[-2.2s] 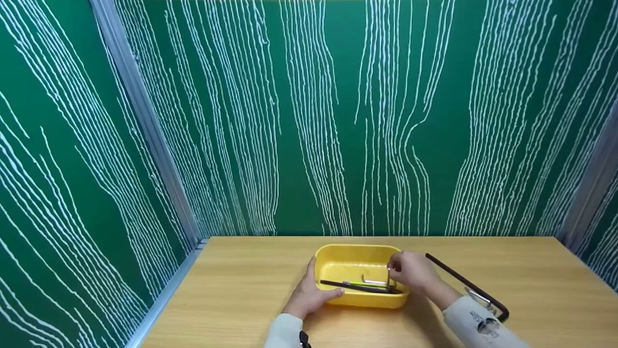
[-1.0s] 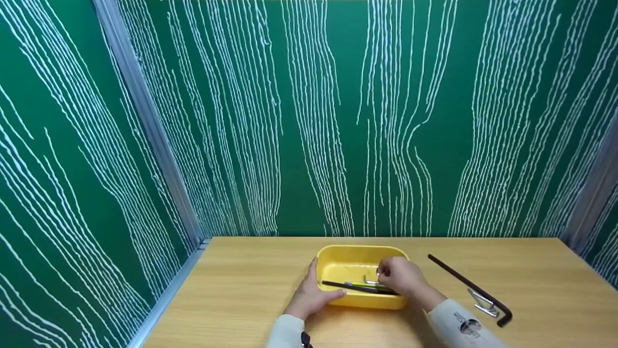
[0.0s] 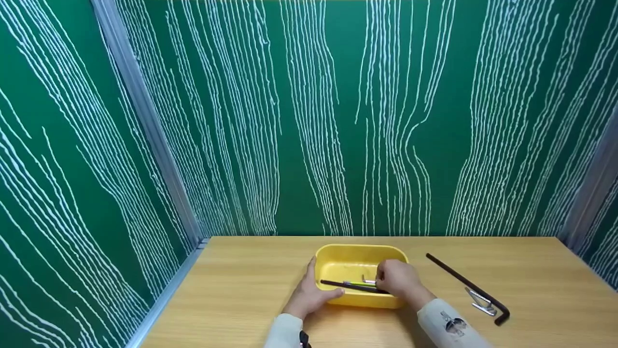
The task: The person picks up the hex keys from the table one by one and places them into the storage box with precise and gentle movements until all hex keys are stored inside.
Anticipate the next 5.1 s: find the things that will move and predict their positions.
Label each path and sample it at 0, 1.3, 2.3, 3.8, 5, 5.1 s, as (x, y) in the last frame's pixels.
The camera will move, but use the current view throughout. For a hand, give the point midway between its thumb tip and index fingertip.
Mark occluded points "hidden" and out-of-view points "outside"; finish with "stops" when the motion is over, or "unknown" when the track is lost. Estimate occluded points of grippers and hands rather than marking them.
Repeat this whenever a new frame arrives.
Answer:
right hand: (391, 280) (390, 278) (384, 271) (434, 265) (479, 287) (481, 290)

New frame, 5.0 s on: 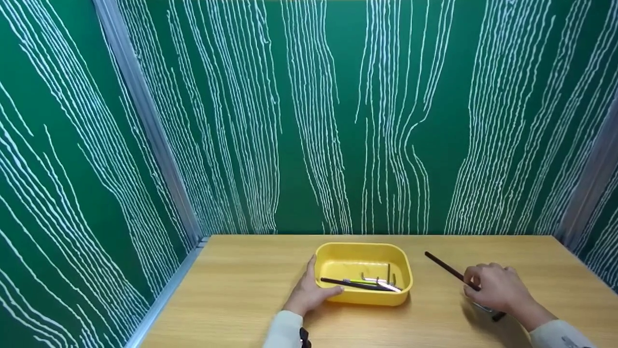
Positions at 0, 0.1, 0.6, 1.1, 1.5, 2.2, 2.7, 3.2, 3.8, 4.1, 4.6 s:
short silver hex key: (484, 308) (484, 308) (484, 308) (484, 308) (476, 305) (474, 306) (467, 291) (451, 277) (430, 268) (418, 265) (403, 264)
right hand: (477, 284) (479, 287) (488, 300) (488, 305) (489, 307) (489, 309) (480, 294) (465, 279) (446, 269) (434, 266) (417, 264)

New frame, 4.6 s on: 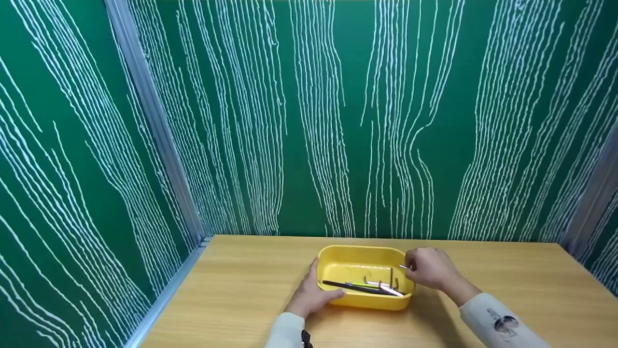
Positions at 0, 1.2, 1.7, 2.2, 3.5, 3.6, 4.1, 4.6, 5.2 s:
short silver hex key: (406, 268) (386, 272) (377, 276) (373, 279) (372, 283) (372, 283) (372, 283) hidden hidden
right hand: (420, 268) (399, 273) (389, 276) (386, 279) (388, 284) (388, 284) (388, 283) (385, 281) (384, 276)

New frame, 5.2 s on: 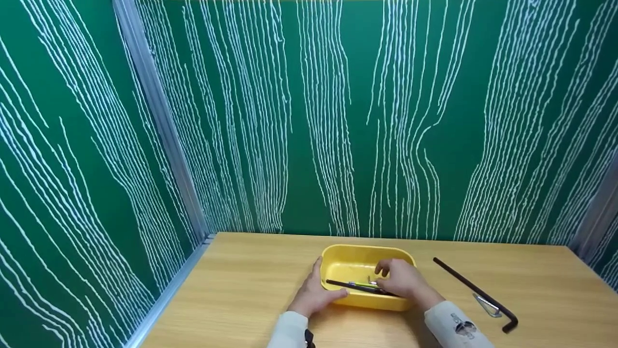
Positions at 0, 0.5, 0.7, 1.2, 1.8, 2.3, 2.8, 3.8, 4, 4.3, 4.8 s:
right hand: (388, 276) (392, 272) (396, 271) (408, 266) (429, 262) (450, 265) (468, 274) (488, 294) (491, 299) (495, 305) (502, 314)

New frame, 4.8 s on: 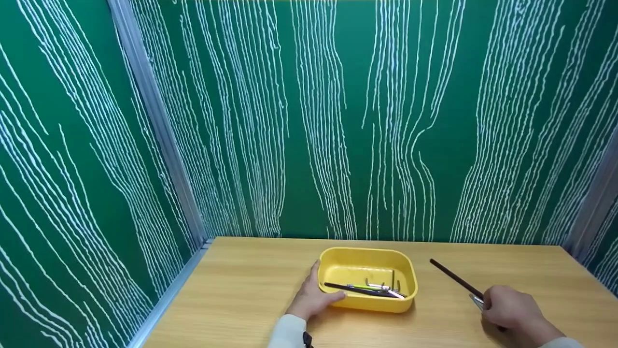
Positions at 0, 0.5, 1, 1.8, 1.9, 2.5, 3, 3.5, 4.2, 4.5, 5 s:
longer silver hex key: (479, 305) (480, 306) (479, 306) (476, 305) (473, 303) (464, 292) (457, 288) (454, 280) (444, 271) (437, 268) (423, 267)
right hand: (498, 314) (497, 316) (499, 317) (494, 314) (495, 314) (484, 304) (477, 298) (471, 290) (464, 282) (457, 278) (445, 275)

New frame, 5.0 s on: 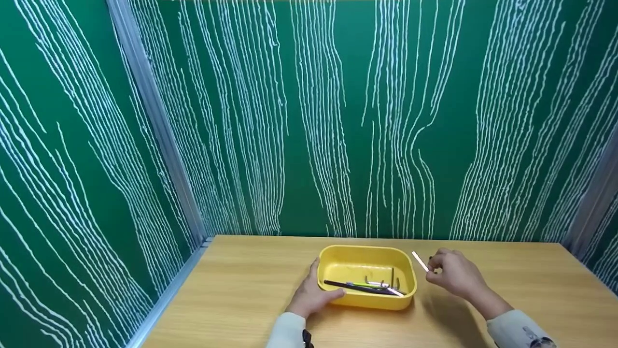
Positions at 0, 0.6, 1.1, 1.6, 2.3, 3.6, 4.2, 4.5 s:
longer silver hex key: (422, 264) (408, 262) (390, 262) (380, 265) (373, 272) (372, 279) stops
right hand: (443, 273) (428, 270) (409, 271) (399, 274) (391, 279) (388, 286) stops

